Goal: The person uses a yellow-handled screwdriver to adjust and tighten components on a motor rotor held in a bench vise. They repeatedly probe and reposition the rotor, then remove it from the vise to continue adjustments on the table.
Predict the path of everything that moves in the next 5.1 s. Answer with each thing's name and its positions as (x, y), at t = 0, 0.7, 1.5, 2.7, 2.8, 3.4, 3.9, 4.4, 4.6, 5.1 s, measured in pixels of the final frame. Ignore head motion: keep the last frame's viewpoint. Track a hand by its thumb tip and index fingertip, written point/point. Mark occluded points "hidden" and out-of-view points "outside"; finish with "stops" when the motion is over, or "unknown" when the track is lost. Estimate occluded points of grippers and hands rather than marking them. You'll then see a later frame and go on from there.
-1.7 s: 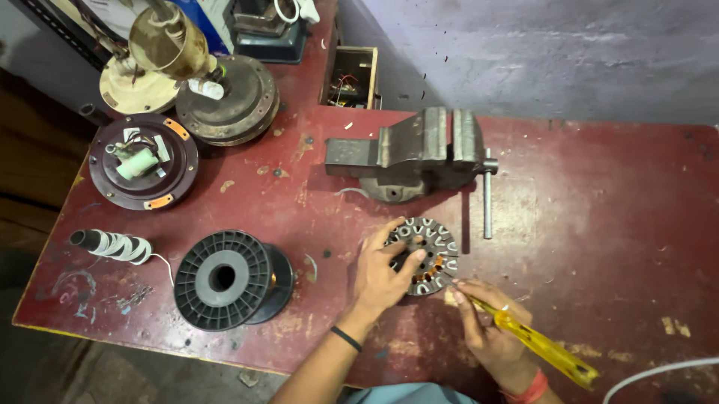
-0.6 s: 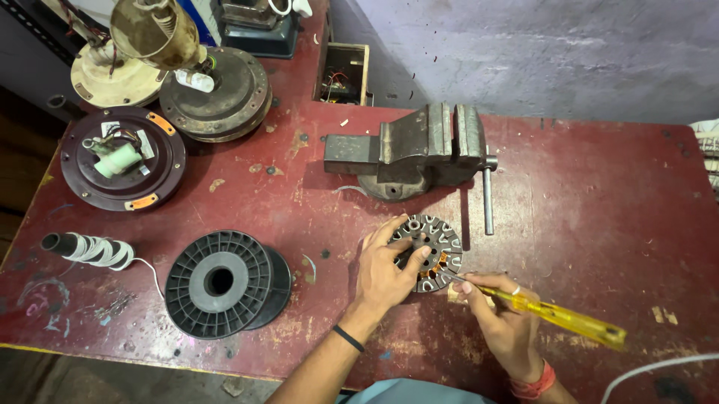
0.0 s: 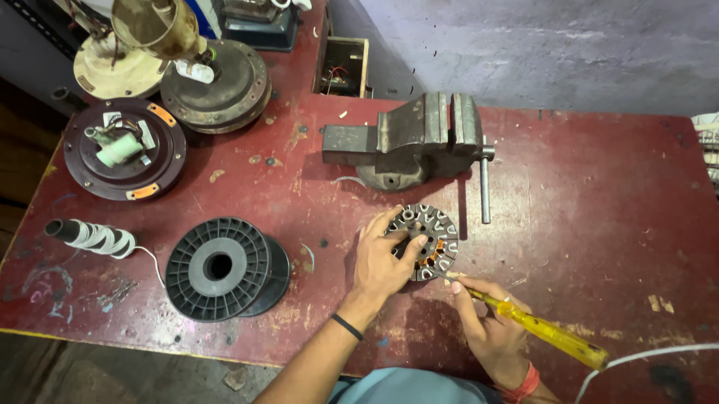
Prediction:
yellow-handled screwdriver: (524, 319) (529, 320) (532, 331) (496, 348) (491, 349) (504, 334) (485, 358) (522, 272) (503, 233) (543, 297)
right hand: (458, 286)/(461, 277) (471, 287)/(474, 279) (470, 292)/(473, 285) (454, 295)/(461, 294) (452, 299)/(455, 297) (459, 301)/(458, 289) (452, 308)/(454, 301) (462, 270)/(462, 269) (454, 257)/(457, 257) (473, 280)/(473, 272)

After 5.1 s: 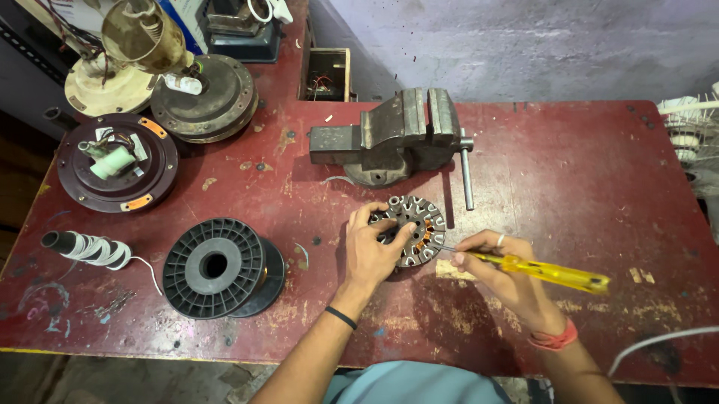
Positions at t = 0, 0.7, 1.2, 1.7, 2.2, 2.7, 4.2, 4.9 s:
round slotted metal motor rotor: (410, 231) (408, 230) (408, 230) (409, 231) (410, 231) (413, 227) (433, 182) (435, 166)
yellow-handled screwdriver: (524, 267) (508, 273) (509, 273) (508, 275) (474, 234) (540, 238) (470, 246) (470, 246)
left hand: (411, 230)/(396, 223) (410, 228)/(393, 223) (410, 227)/(393, 222) (411, 228)/(395, 223) (411, 229)/(395, 221) (393, 269)/(390, 224) (424, 182)/(415, 172) (425, 175)/(422, 149)
right hand: (459, 258)/(458, 251) (448, 260)/(443, 256) (450, 260)/(448, 257) (451, 261)/(451, 256) (439, 243)/(440, 239) (513, 252)/(523, 275) (469, 185)/(473, 164) (468, 176)/(473, 158)

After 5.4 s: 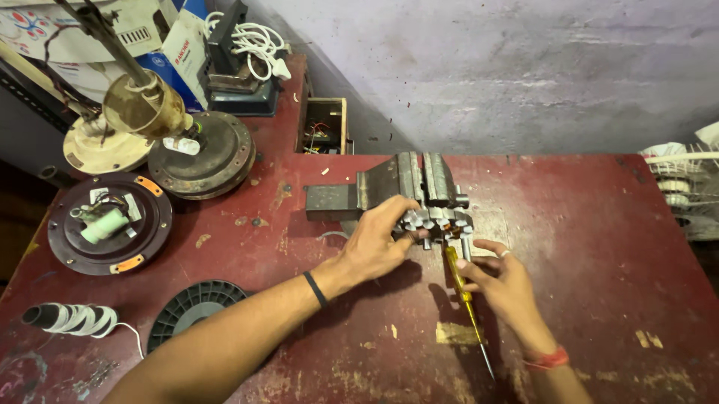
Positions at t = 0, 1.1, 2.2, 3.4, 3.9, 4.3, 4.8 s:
steel vise handle bar: (465, 241) (456, 171) (473, 250) (459, 178) (473, 254) (482, 240) (454, 165)
right hand: (465, 264)/(475, 243) (449, 146)/(450, 137) (473, 271)/(473, 247) (459, 166)/(458, 159) (483, 262)/(474, 233) (476, 244)/(478, 228) (449, 148)/(456, 128)

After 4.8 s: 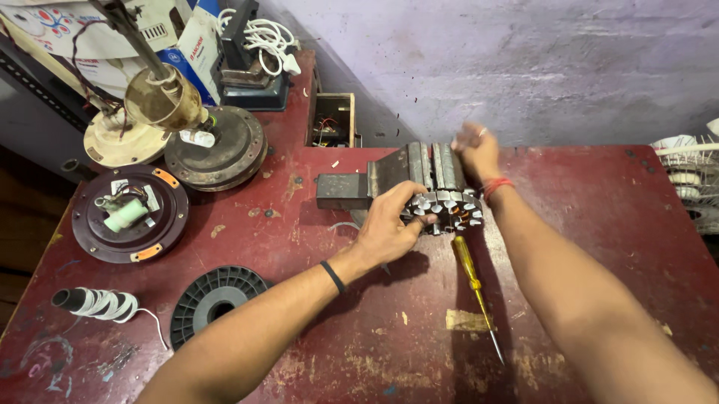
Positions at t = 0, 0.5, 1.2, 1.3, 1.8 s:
steel vise handle bar: (462, 157) (483, 238) (481, 239) (485, 237) (481, 171)
right hand: (457, 140)/(464, 120) (475, 179)/(473, 168) (482, 264)/(480, 250) (482, 250)/(487, 236) (496, 161)/(482, 143)

